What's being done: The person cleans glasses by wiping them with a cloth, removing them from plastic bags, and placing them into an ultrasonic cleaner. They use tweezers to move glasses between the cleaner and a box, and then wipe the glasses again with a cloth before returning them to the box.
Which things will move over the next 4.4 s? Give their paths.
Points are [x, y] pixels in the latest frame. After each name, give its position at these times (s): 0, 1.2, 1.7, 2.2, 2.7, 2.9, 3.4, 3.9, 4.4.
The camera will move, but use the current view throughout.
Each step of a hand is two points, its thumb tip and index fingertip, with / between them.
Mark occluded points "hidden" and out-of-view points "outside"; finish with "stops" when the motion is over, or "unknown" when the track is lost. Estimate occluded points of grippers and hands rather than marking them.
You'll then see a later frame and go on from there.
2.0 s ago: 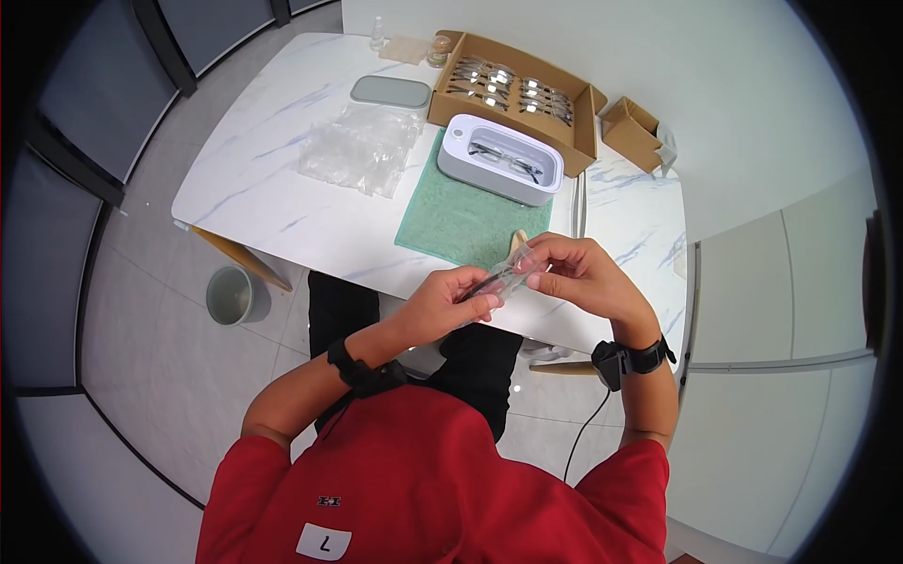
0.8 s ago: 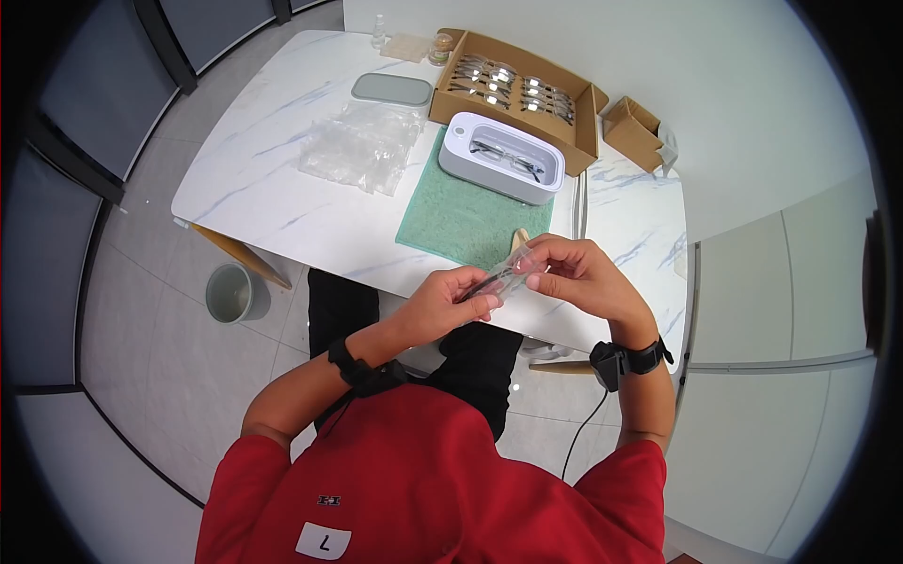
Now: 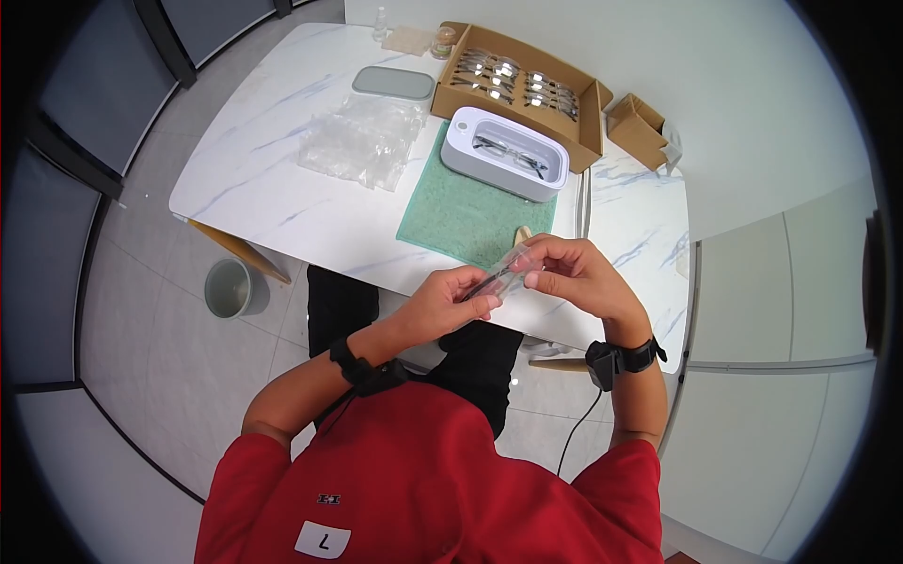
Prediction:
thin dark-framed glasses: [485, 283] [469, 271] [478, 273] [481, 280] [483, 294] [483, 305] [484, 326] [496, 338] [519, 331]
clear plastic sleeve: [501, 276] [476, 269] [484, 271] [487, 277] [489, 296] [488, 307] [487, 329] [496, 341] [516, 338]
left hand: [496, 302]/[500, 293] [478, 286]/[484, 277] [485, 288]/[491, 280] [490, 295]/[490, 292] [485, 306]/[492, 310] [485, 314]/[492, 317] [476, 327]/[486, 326] [482, 337]/[491, 328] [487, 344]/[494, 327]
right hand: [528, 278]/[515, 268] [505, 253]/[494, 243] [513, 256]/[502, 246] [515, 268]/[503, 258] [521, 291]/[515, 286] [520, 307]/[515, 301] [532, 324]/[520, 314] [545, 350]/[531, 343] [577, 335]/[563, 327]

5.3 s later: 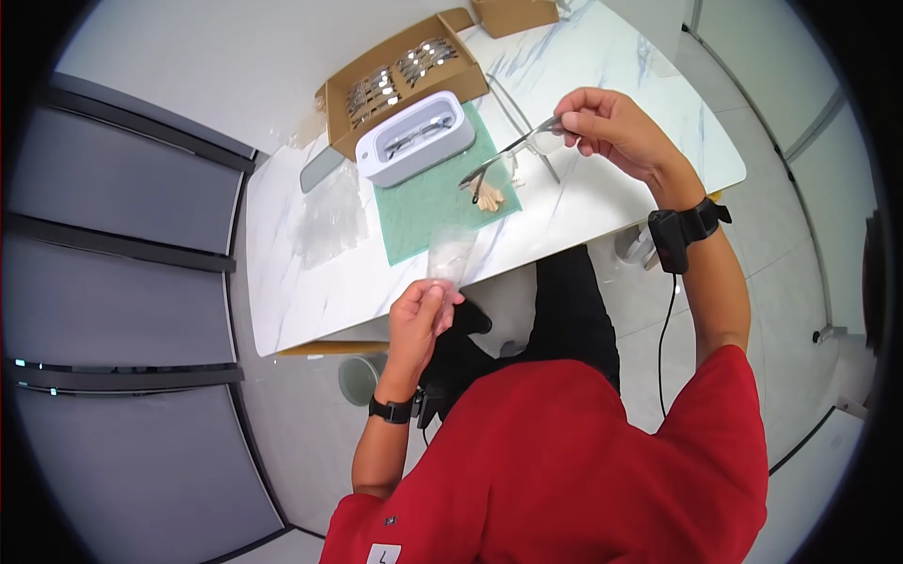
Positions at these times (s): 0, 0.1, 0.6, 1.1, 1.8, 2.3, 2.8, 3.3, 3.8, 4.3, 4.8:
thin dark-framed glasses: [514, 152] [528, 147] [543, 132] [532, 112] [421, 59] [442, 71] stops
clear plastic sleeve: [450, 258] [436, 262] [410, 240] [388, 234] [398, 240] [404, 249] [401, 251] [367, 239] [302, 232] [299, 249] [321, 306]
left hand: [436, 287]/[450, 284] [423, 283]/[436, 280] [400, 268]/[413, 267] [378, 256]/[390, 258] [385, 260]/[394, 260] [386, 268]/[394, 265] [388, 270]/[397, 269] [349, 276]/[357, 274] [339, 347]/[344, 339] [341, 350]/[343, 337] [318, 308]/[325, 303]
right hand: [562, 120]/[558, 118] [577, 113]/[572, 113] [587, 104]/[583, 107] [564, 81]/[557, 83] [426, 41]/[434, 36] [450, 54]/[450, 53] [448, 43]/[447, 44] [349, 216]/[331, 205] [301, 197]/[305, 198] [293, 212]/[298, 217] [295, 269]/[303, 268]

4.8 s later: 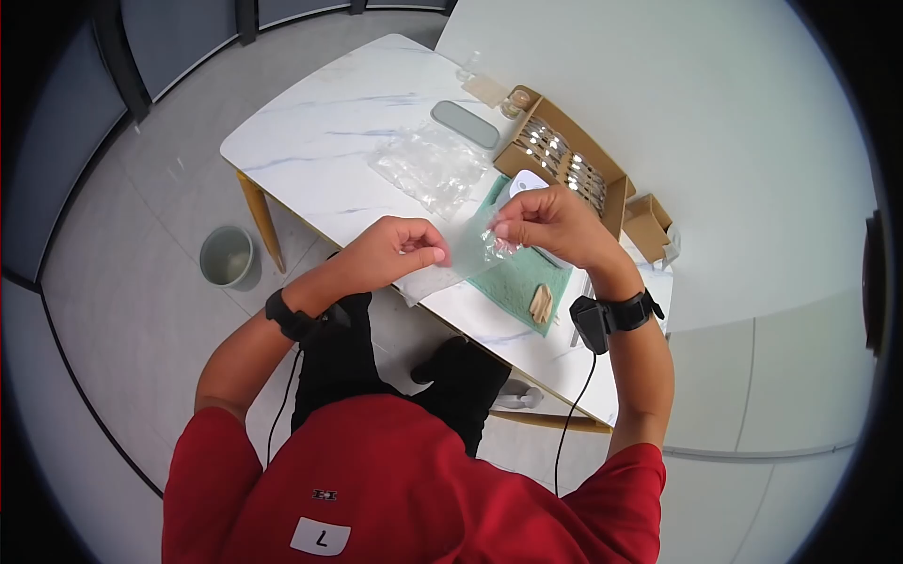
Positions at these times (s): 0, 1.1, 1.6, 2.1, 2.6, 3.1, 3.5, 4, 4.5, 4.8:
clear plastic sleeve: [454, 264] [431, 206] [460, 122] [445, 156] hidden hidden hidden hidden hidden hidden
left hand: [440, 255]/[444, 257] [361, 218]/[374, 221] [351, 234]/[362, 240] [336, 299]/[342, 305] [359, 320]/[356, 301] [361, 339]/[361, 304] [354, 348]/[358, 315] [369, 354]/[373, 322] [382, 350]/[393, 316] [383, 332]/[394, 300]
right hand: [499, 229]/[493, 231] [495, 186]/[489, 191] [498, 132]/[493, 138] [481, 169]/[486, 167] [571, 260]/[564, 259] [563, 307]/[580, 294] [560, 310]/[581, 297] [566, 317]/[579, 310] stops

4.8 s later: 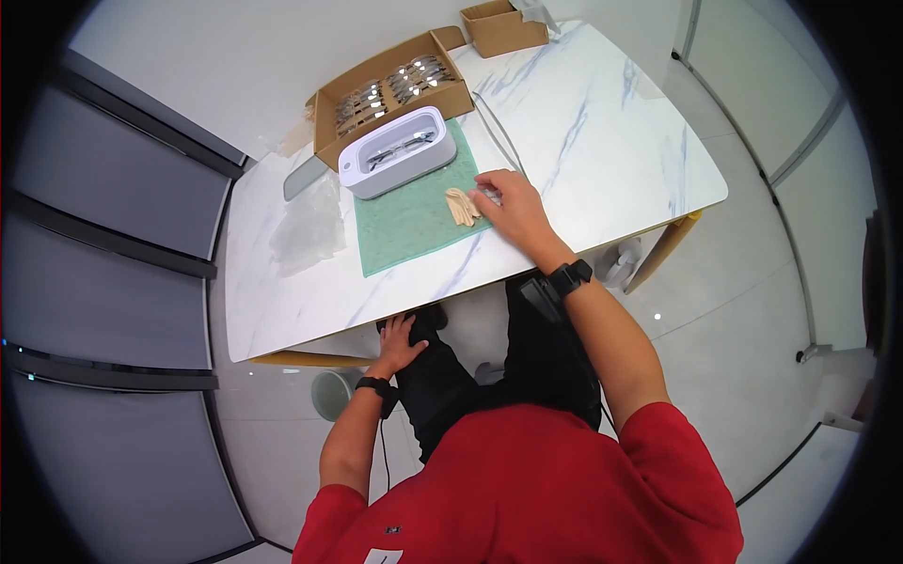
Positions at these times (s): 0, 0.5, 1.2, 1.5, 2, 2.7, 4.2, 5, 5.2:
dark-framed glasses with blue lens sticker: [401, 148] [401, 148] [401, 148] [401, 148] [401, 148] [401, 148] [385, 158] [367, 140] [391, 190]
long metal tweezers: [499, 140] [499, 140] [499, 140] [499, 140] [499, 140] [499, 140] [425, 139] [419, 128] [427, 179]
left hand: [426, 346]/[413, 317] [421, 336]/[407, 313] [409, 338]/[397, 323] [402, 334]/[391, 323] [391, 333]/[379, 324] [383, 339]/[373, 333] stops
right hand: [475, 195]/[482, 184] [471, 198]/[477, 189] [472, 198]/[476, 187] [481, 189]/[478, 166] [449, 209]/[444, 179] [501, 162]/[502, 131] [466, 132]/[454, 121] [469, 128]/[454, 117] [477, 171]/[460, 161]

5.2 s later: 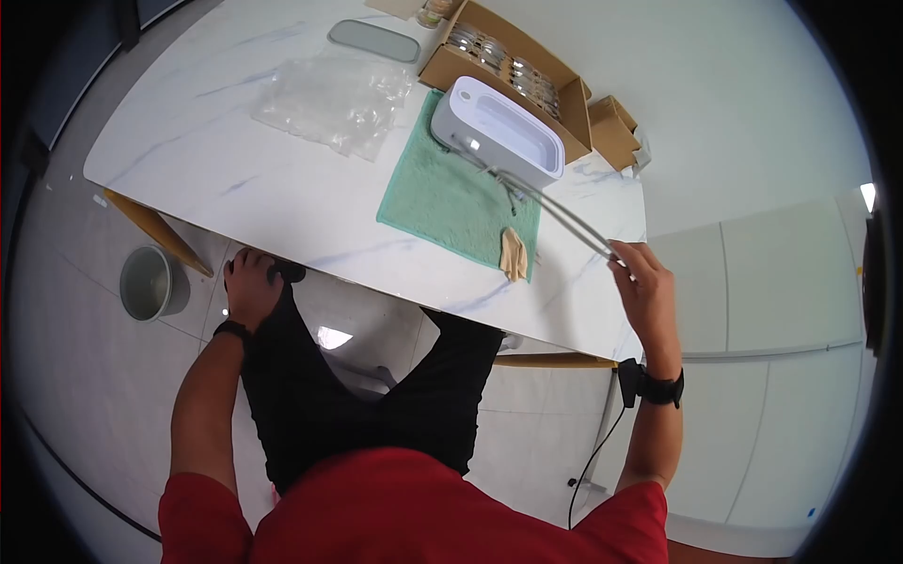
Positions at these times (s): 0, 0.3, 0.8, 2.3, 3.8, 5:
thin dark-framed glasses: [533, 93] [533, 93] [533, 93] [543, 94] [536, 114] [512, 141]
dark-framed glasses with blue lens sticker: [487, 166] [476, 192] stops
long metal tweezers: [563, 216] [565, 226] [609, 218] [592, 128] [592, 175] [573, 203]
left hand: [276, 278]/[269, 264] [275, 278]/[267, 264] [273, 280]/[267, 264] [273, 273]/[263, 254] [278, 277]/[268, 260] [403, 200]/[437, 167]
right hand: [615, 263]/[615, 245] [619, 271]/[619, 247] [610, 238]/[612, 235] [621, 156]/[626, 151] [636, 213]/[638, 194] [591, 218]/[584, 220]

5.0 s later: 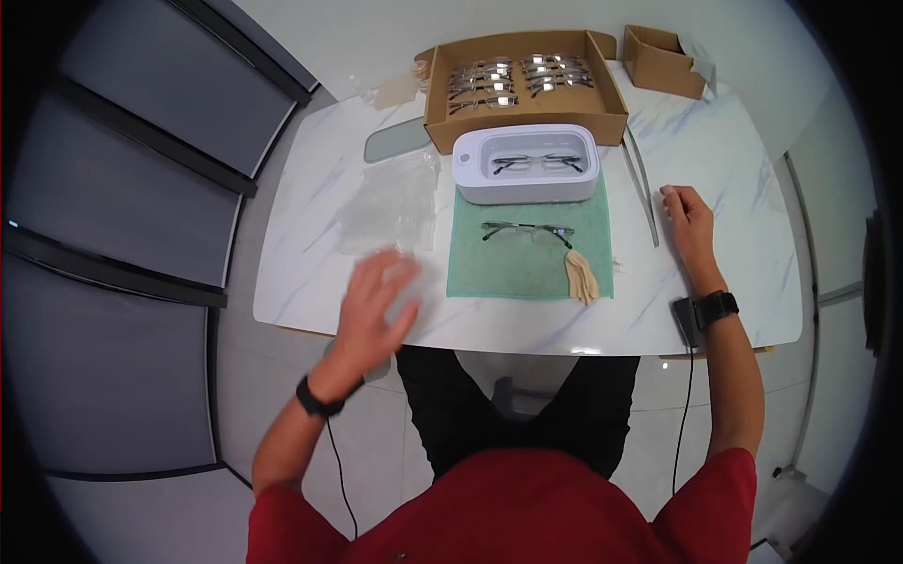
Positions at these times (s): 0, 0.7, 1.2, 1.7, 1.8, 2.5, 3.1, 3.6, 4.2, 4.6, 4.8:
dark-framed glasses with blue lens sticker: [528, 231] [528, 231] [528, 231] [528, 231] [531, 230] [525, 249] [529, 245] [529, 250] [516, 256] [522, 266] [524, 266]
beige wiping cloth: [581, 276] [581, 276] [581, 276] [581, 276] [581, 276] [592, 264] [525, 263] [569, 270] [533, 298] [521, 304] [520, 304]
left hand: [412, 300]/[418, 270] [458, 199]/[469, 157] [460, 200]/[468, 163] [494, 249]/[500, 218] [495, 243]/[499, 220] [495, 270]/[505, 273] [501, 284]/[512, 281] [494, 293]/[509, 291] [509, 305]/[525, 305] [503, 303]/[515, 301] [504, 304]/[513, 301]
right hand: [668, 189]/[666, 192] [665, 190]/[665, 197] [666, 190]/[664, 198] [674, 186]/[669, 187] [670, 195]/[671, 184] [594, 258]/[600, 247] [536, 279]/[531, 264] [572, 261]/[574, 249] [542, 296]/[527, 285] [534, 307]/[516, 296] [536, 306]/[520, 295]

